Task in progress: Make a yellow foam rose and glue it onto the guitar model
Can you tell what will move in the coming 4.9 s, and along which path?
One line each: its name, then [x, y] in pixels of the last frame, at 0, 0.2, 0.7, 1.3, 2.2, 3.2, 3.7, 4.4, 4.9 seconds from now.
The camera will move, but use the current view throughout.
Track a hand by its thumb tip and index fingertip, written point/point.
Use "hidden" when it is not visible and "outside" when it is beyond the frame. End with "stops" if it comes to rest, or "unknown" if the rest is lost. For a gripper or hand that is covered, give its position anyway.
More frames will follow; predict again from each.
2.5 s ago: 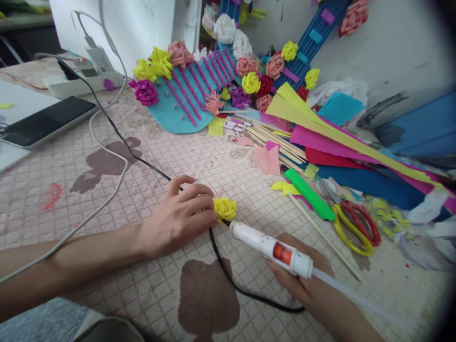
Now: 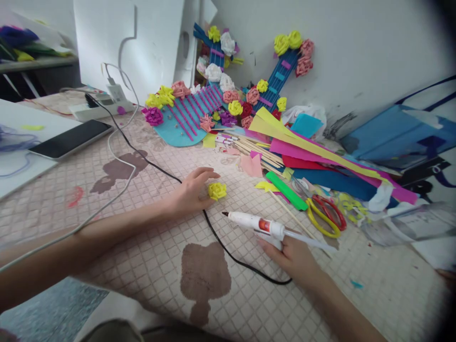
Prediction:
yellow foam rose: [217, 191] [218, 190] [218, 189] [217, 184] [218, 185] [200, 168] [202, 169] [202, 170] [194, 162]
white hot glue gun: [259, 225] [259, 224] [259, 225] [260, 214] [255, 207] [232, 194] [260, 182] [253, 181] [216, 151]
left hand: [211, 198]/[220, 179] [210, 200]/[222, 178] [213, 196]/[223, 178] [215, 193]/[222, 171] [216, 194]/[222, 172] [199, 177]/[202, 152] [198, 178]/[205, 150] [196, 178]/[204, 149] [191, 171]/[197, 140]
right hand: [260, 240]/[258, 234] [260, 240]/[258, 234] [260, 239]/[259, 236] [256, 232]/[254, 227] [251, 224]/[250, 214] [233, 210]/[232, 196] [254, 194]/[253, 194] [247, 194]/[245, 191] [216, 161]/[218, 157]

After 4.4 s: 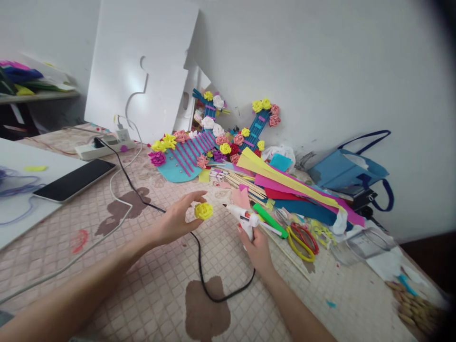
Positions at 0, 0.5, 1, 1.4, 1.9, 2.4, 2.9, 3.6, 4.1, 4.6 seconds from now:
yellow foam rose: [204, 211] [198, 204] [201, 210] [205, 215] [204, 217] [185, 190] [164, 178] [172, 184] [165, 180] [172, 166]
white hot glue gun: [244, 216] [212, 189] [211, 190] stops
left hand: [199, 217]/[206, 193] [195, 212]/[200, 187] [196, 217]/[204, 193] [197, 223]/[207, 199] [197, 224]/[208, 199] [185, 196]/[184, 176] [167, 183]/[160, 165] [174, 189]/[169, 172] [167, 184]/[161, 167] [171, 171]/[170, 155]
right hand: [240, 228]/[238, 224] [213, 198]/[214, 193] [216, 203]/[216, 197] [215, 204]/[216, 198] [215, 204]/[215, 197] [220, 201]/[217, 197] [219, 201]/[216, 197] [220, 201]/[217, 198] [223, 205]/[220, 201] [221, 207]/[219, 203]

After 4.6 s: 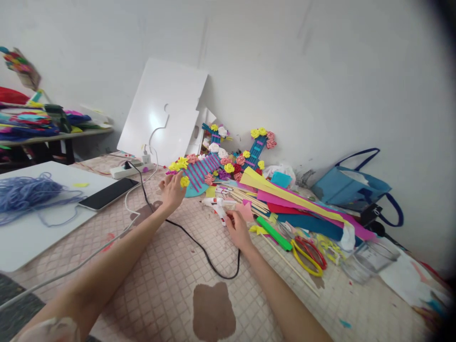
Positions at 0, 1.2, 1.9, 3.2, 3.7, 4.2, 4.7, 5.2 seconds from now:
yellow foam rose: [185, 181] [184, 182] [192, 177] [176, 177] [192, 187] [206, 191] [205, 194] [202, 191]
left hand: [184, 186]/[184, 173] [182, 184]/[187, 178] [191, 180]/[193, 174] [177, 181]/[177, 173] [193, 191]/[192, 179] [206, 192]/[209, 191] [203, 193]/[206, 195] [199, 190]/[203, 191]
right hand: [226, 218]/[225, 215] [226, 218]/[225, 216] [226, 218]/[225, 216] [226, 219]/[224, 216] [226, 218]/[224, 215] [221, 219]/[222, 212] stops

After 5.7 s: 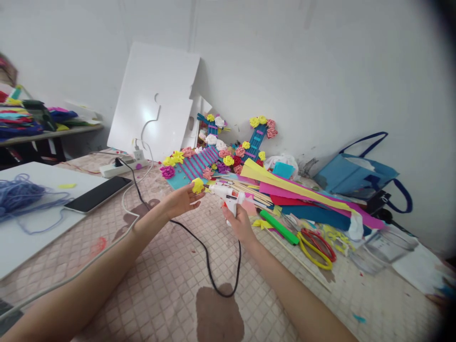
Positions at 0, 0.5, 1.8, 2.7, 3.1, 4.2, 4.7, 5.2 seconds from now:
yellow foam rose: [198, 185] [199, 187] [199, 187] [200, 189] [193, 184] [187, 176] stops
white hot glue gun: [228, 193] [227, 193] [225, 195] [226, 199] [221, 202] stops
left hand: [195, 185]/[201, 186] [196, 186]/[202, 186] [197, 187]/[201, 187] [199, 188]/[202, 189] [196, 186]/[195, 186] [187, 180]/[189, 173] stops
right hand: [225, 208]/[224, 213] [224, 208]/[224, 211] [222, 210]/[221, 207] [222, 212]/[223, 215] [220, 215]/[219, 215] stops

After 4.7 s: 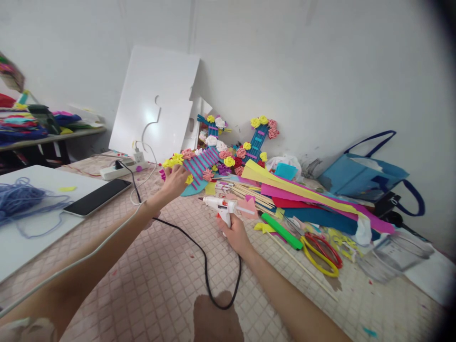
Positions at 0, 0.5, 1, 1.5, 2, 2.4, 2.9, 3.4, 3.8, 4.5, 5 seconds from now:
left hand: [187, 182]/[191, 177] [188, 184]/[192, 174] [186, 182]/[191, 177] [184, 181]/[185, 171] [195, 211]/[197, 214] [186, 188]/[188, 186] [184, 178]/[187, 177] [184, 178]/[188, 175] [184, 183]/[184, 176] [188, 181]/[191, 175] [188, 183]/[191, 174]
right hand: [218, 219]/[218, 220] [218, 219]/[218, 220] [218, 219]/[217, 219] [219, 219]/[218, 219] [224, 217]/[224, 212] stops

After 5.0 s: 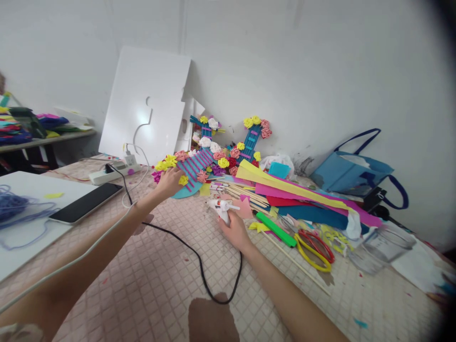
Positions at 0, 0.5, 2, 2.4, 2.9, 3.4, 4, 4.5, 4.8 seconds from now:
white hot glue gun: [220, 206] [220, 206] [219, 207] [220, 208] [219, 197] [222, 199] [223, 202] stops
left hand: [182, 185]/[185, 176] [182, 183]/[186, 178] [193, 213]/[194, 216] [195, 215]/[197, 217] [193, 215]/[195, 218] [198, 218]/[198, 221] [239, 243]/[236, 243] [231, 254]/[223, 255] [220, 293]/[225, 274]
right hand: [220, 219]/[219, 211] [219, 219]/[219, 212] [221, 218]/[223, 210] [225, 225]/[225, 218] [220, 210]/[221, 209] [229, 216]/[230, 213] [246, 240]/[237, 245] [242, 244]/[236, 236] [237, 252]/[230, 247]

